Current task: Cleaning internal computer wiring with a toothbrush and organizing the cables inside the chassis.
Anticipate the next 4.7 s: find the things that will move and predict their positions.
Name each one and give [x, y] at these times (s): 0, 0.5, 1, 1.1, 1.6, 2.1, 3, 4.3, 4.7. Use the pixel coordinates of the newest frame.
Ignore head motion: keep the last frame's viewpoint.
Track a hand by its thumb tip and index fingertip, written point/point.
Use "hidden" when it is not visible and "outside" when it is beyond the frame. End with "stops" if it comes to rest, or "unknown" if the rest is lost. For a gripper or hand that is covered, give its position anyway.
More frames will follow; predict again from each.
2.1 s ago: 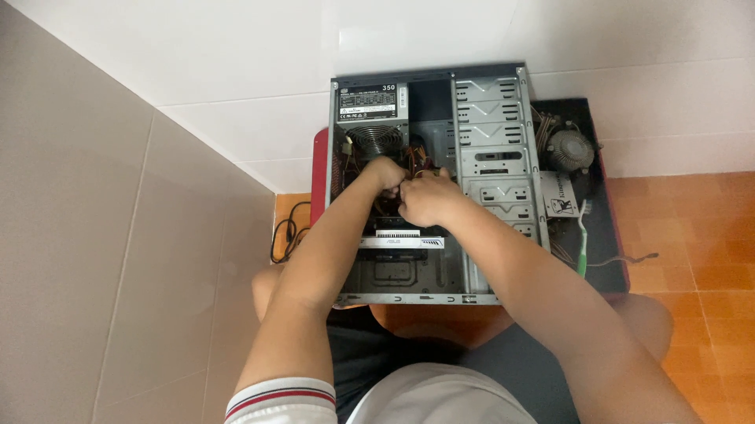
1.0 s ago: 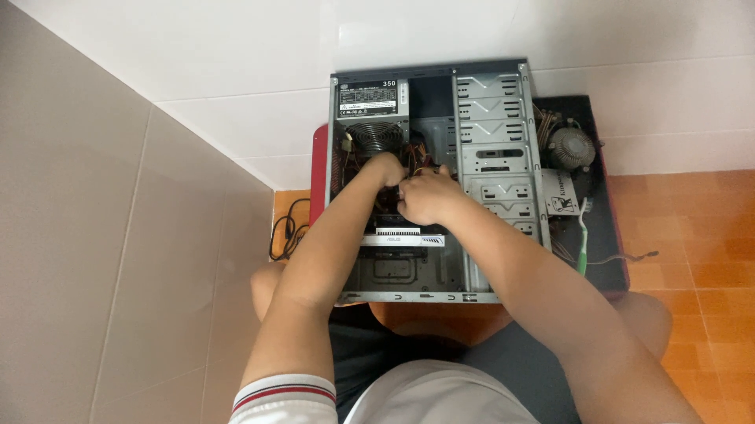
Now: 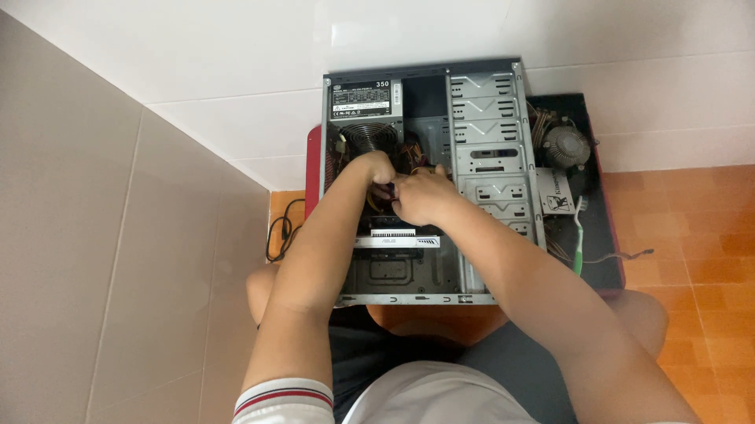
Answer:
black-handled screwdriver: hidden hidden hidden hidden hidden hidden hidden [399, 113] [399, 132]
left hand: [395, 190]/[391, 190] [380, 181]/[377, 177] [400, 177]/[392, 184] [399, 182]/[386, 184] [390, 191]/[382, 186] [390, 187]/[381, 181] [384, 173]/[382, 175] [390, 126]/[401, 112] [400, 149]/[402, 133]
right hand: [397, 205]/[405, 201] [398, 205]/[405, 200] [396, 205]/[402, 198] [394, 198]/[403, 195] [402, 198]/[405, 197] [401, 202]/[404, 199] [402, 203]/[405, 198] [356, 207]/[375, 190] [366, 204]/[390, 187]

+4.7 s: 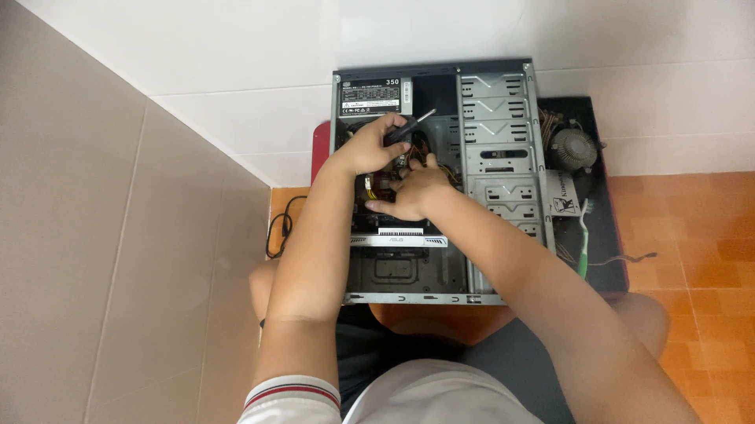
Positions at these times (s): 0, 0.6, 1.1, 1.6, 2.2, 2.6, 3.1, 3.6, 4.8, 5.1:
black-handled screwdriver: [405, 130] [396, 109] [384, 96] [401, 146] [400, 153] [405, 144] [406, 115] [409, 116] [456, 133] [457, 131]
bundle of multicolored power cables: [412, 159] [412, 165] [438, 158] [457, 146] [453, 149] [453, 149] [439, 156] [460, 138] [489, 132] [492, 133]
left hand: [405, 147]/[407, 131] [402, 123]/[400, 112] [390, 105]/[391, 103] [405, 168]/[393, 147] [395, 177]/[391, 166] [399, 167]/[400, 157] [421, 132]/[421, 125] [425, 116]/[427, 111] [461, 145]/[458, 123] [463, 144]/[461, 121]
right hand: [370, 202]/[394, 185] [413, 184]/[422, 169] [437, 133]/[451, 161] [474, 119]/[470, 120] [464, 119]/[460, 120] [470, 127]/[463, 114] [420, 157]/[433, 106] [453, 114]/[467, 121] [500, 142]/[536, 86] [509, 145]/[542, 88]

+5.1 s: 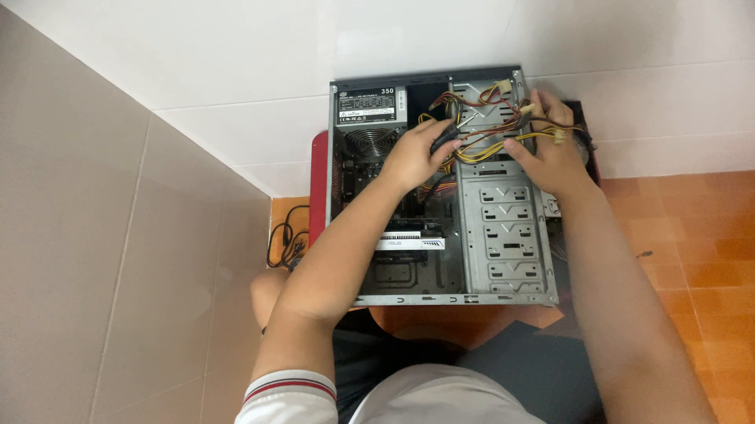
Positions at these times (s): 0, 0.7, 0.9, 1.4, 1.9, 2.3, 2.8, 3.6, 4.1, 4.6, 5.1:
black-handled screwdriver: [451, 133] [448, 133] [447, 133] [437, 123] [419, 116] [411, 134] hidden hidden hidden hidden hidden
bundle of multicolored power cables: [485, 134] [486, 136] [485, 135] [486, 135] [448, 143] stops
left hand: [457, 145]/[455, 122] [455, 144]/[452, 124] [454, 147]/[451, 125] [444, 134]/[445, 131] [426, 125]/[427, 132] [416, 143]/[417, 150] [377, 182]/[375, 186] [391, 188]/[375, 179] [395, 186]/[379, 179] stops
right hand: [502, 145]/[532, 89] [592, 107]/[564, 117] [575, 110]/[564, 132] [599, 80]/[630, 45] [462, 108]/[458, 67] [437, 140]/[449, 109] [431, 137]/[448, 101] [435, 136]/[449, 102] [437, 136]/[450, 103] [438, 135]/[450, 103] [433, 140]/[445, 105]

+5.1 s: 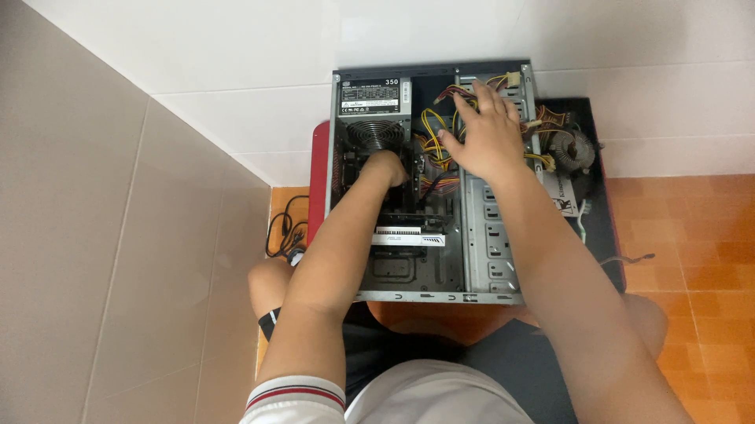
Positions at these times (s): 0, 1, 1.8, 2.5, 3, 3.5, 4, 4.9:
left hand: [400, 177]/[389, 174] [393, 169]/[390, 168] [414, 179]/[394, 174] [408, 178]/[397, 172] [401, 164]/[404, 172] [389, 165]/[383, 170] [387, 170]/[381, 172] [405, 174]/[384, 170]

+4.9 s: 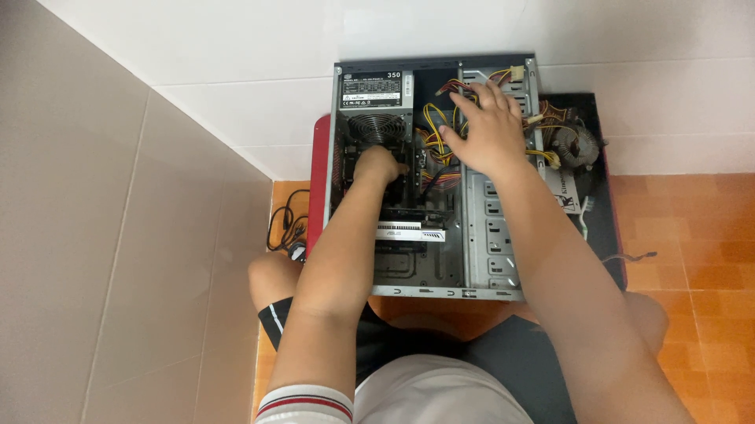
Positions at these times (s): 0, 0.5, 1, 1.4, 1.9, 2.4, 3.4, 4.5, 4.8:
left hand: [405, 170]/[384, 166] [405, 170]/[385, 164] [405, 172]/[382, 162] [404, 171]/[385, 167] [401, 165]/[390, 168] [408, 172]/[395, 170] [397, 166]/[408, 168] [401, 169]/[402, 174] [402, 165]/[402, 172]

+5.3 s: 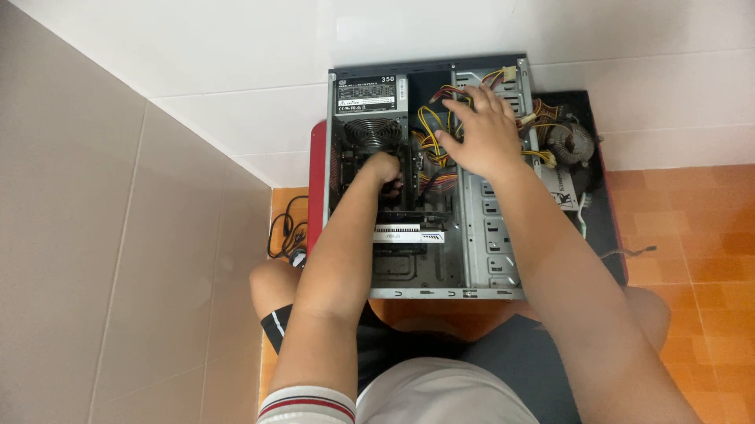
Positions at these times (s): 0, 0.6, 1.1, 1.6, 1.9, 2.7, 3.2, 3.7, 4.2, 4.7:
left hand: [399, 165]/[400, 176] [411, 166]/[400, 180] [400, 161]/[397, 176] [396, 164]/[389, 173] [400, 166]/[391, 176] [401, 164]/[386, 170] [399, 170]/[396, 174] [401, 167]/[394, 176] [402, 155]/[392, 174] [400, 161]/[405, 166]

